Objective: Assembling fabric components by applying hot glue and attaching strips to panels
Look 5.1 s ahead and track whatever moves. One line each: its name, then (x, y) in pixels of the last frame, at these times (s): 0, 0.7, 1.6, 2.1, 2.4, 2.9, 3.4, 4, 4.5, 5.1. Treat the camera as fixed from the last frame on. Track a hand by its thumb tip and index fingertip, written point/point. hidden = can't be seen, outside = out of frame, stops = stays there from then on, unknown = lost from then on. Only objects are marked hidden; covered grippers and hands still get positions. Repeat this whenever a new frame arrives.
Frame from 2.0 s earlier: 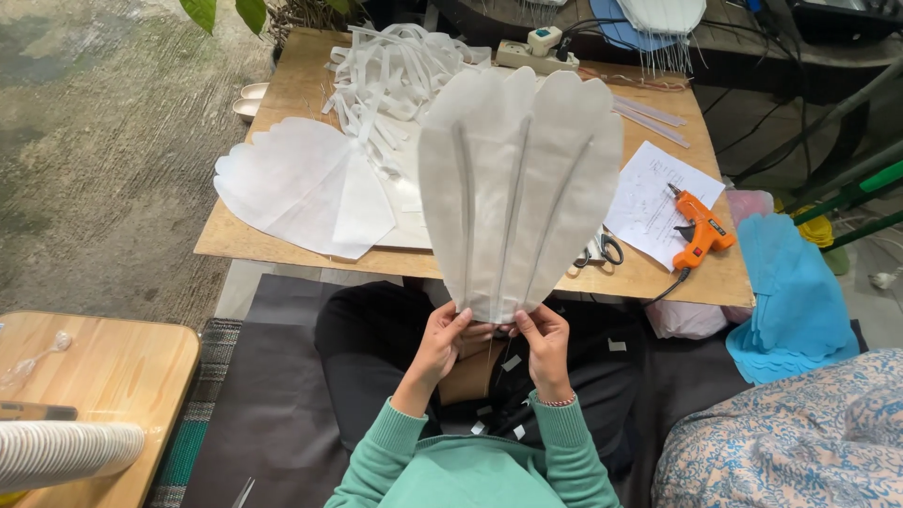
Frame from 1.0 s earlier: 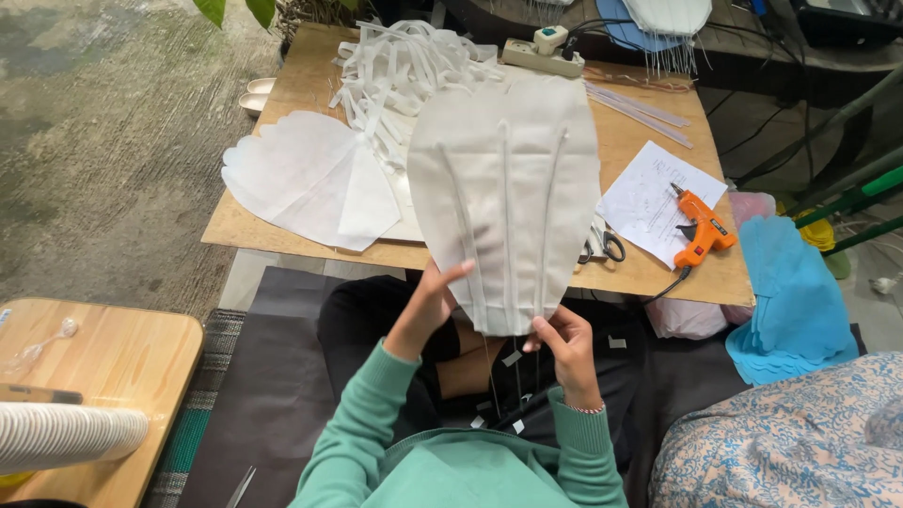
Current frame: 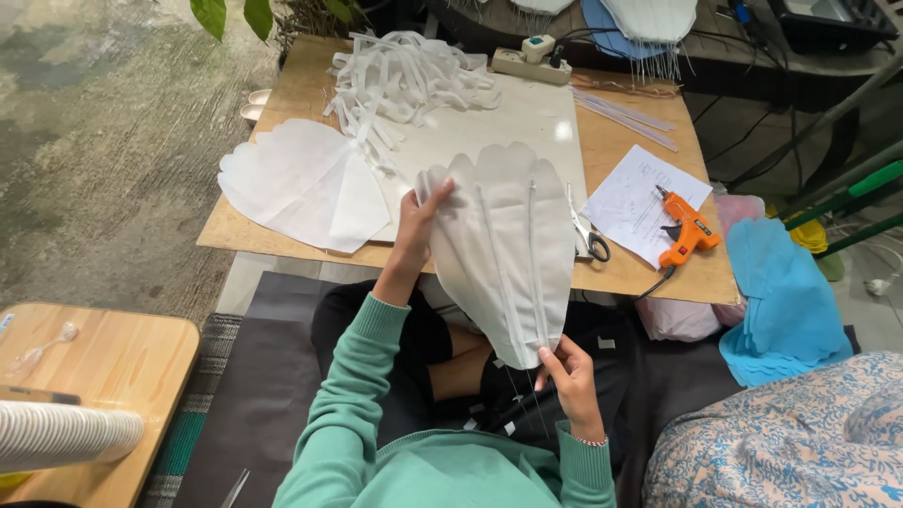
white fabric petal with wire ribs: (502, 251) (487, 259) (486, 272) (468, 258) (450, 239) (449, 235) (513, 160) outside outside outside
left hand: (454, 183)/(457, 188) (476, 216)/(477, 166) (498, 218)/(480, 212) (486, 183)/(483, 195) (457, 162)/(449, 174) (432, 147)/(426, 151) (369, 134)/(381, 120) (479, 346)/(484, 337) (481, 351)/(481, 340) (481, 339)/(480, 333)
right hand: (542, 346)/(534, 345) (547, 348)/(542, 353) (547, 353)/(553, 368) (525, 360)/(518, 349) (540, 370)/(527, 371) (573, 358)/(553, 365) (645, 321)/(618, 319) (815, 49)/(772, 52) (707, 51)/(677, 65) (708, 39)/(682, 51)

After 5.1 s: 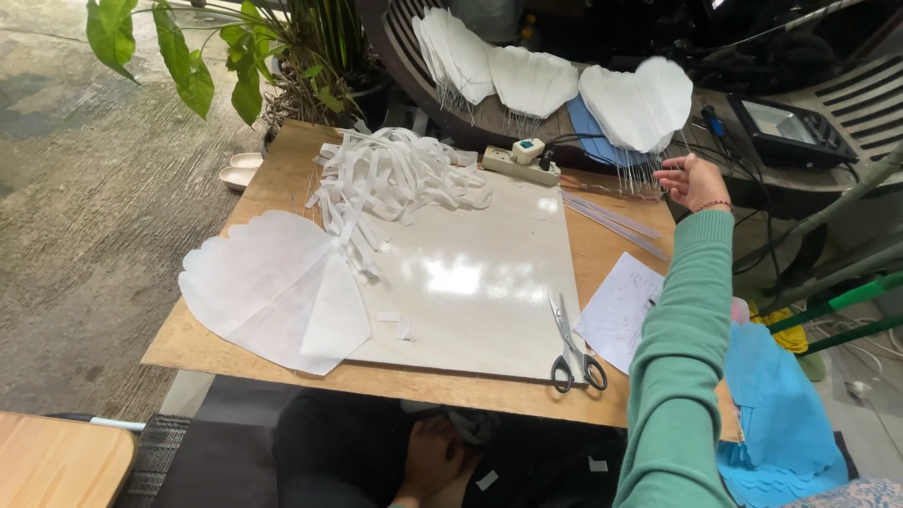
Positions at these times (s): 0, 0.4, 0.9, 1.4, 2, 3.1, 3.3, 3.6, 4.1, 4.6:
white fabric petal with wire ribs: (655, 102) (641, 47) (651, 57) (676, 38) (648, 99) (661, 151) stops
plain white scalloped fabric panel: (275, 291) (275, 291) (275, 291) (275, 291) (275, 291) (275, 291) (275, 291) (275, 291) (296, 290) (226, 350)
left hand: (462, 447)/(460, 439) (465, 445)/(464, 432) (466, 448)/(466, 436) (469, 446)/(471, 431) (472, 445)/(471, 430) (479, 445)/(478, 433) (479, 452)/(483, 440) (415, 423)/(422, 410) (326, 357)/(325, 352) (159, 416)/(157, 418)
right hand: (688, 157)/(663, 165) (707, 117)/(679, 131) (701, 124)/(675, 138) (740, 107)/(710, 119) (660, 175)/(647, 172) (629, 190)/(630, 186) (529, 340)/(516, 317) outside/(516, 507) (419, 362)/(409, 333) (446, 379)/(428, 371)

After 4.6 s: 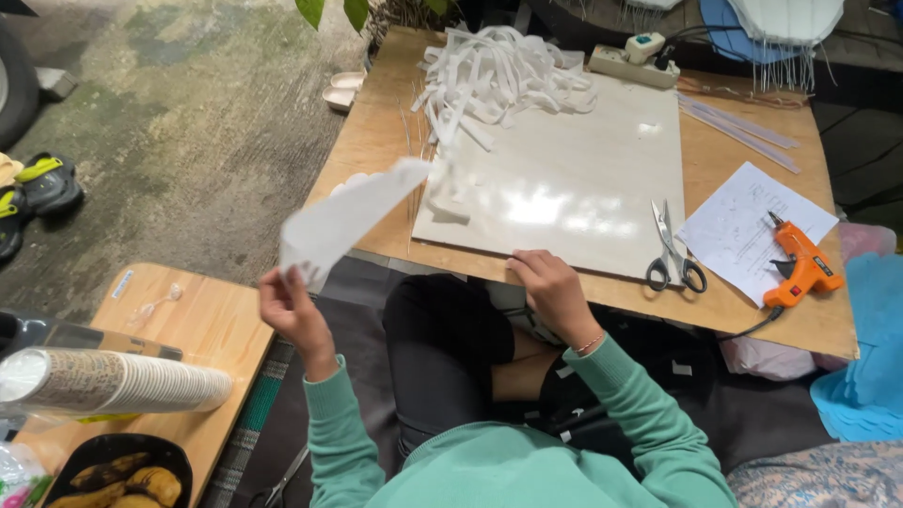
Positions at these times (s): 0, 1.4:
plain white scalloped fabric panel: (343, 222) (284, 385)
white fabric strip: (446, 202) (456, 226)
left hand: (299, 263)/(297, 266) (239, 382)/(239, 387)
right hand: (523, 269)/(508, 260) (512, 278)/(483, 257)

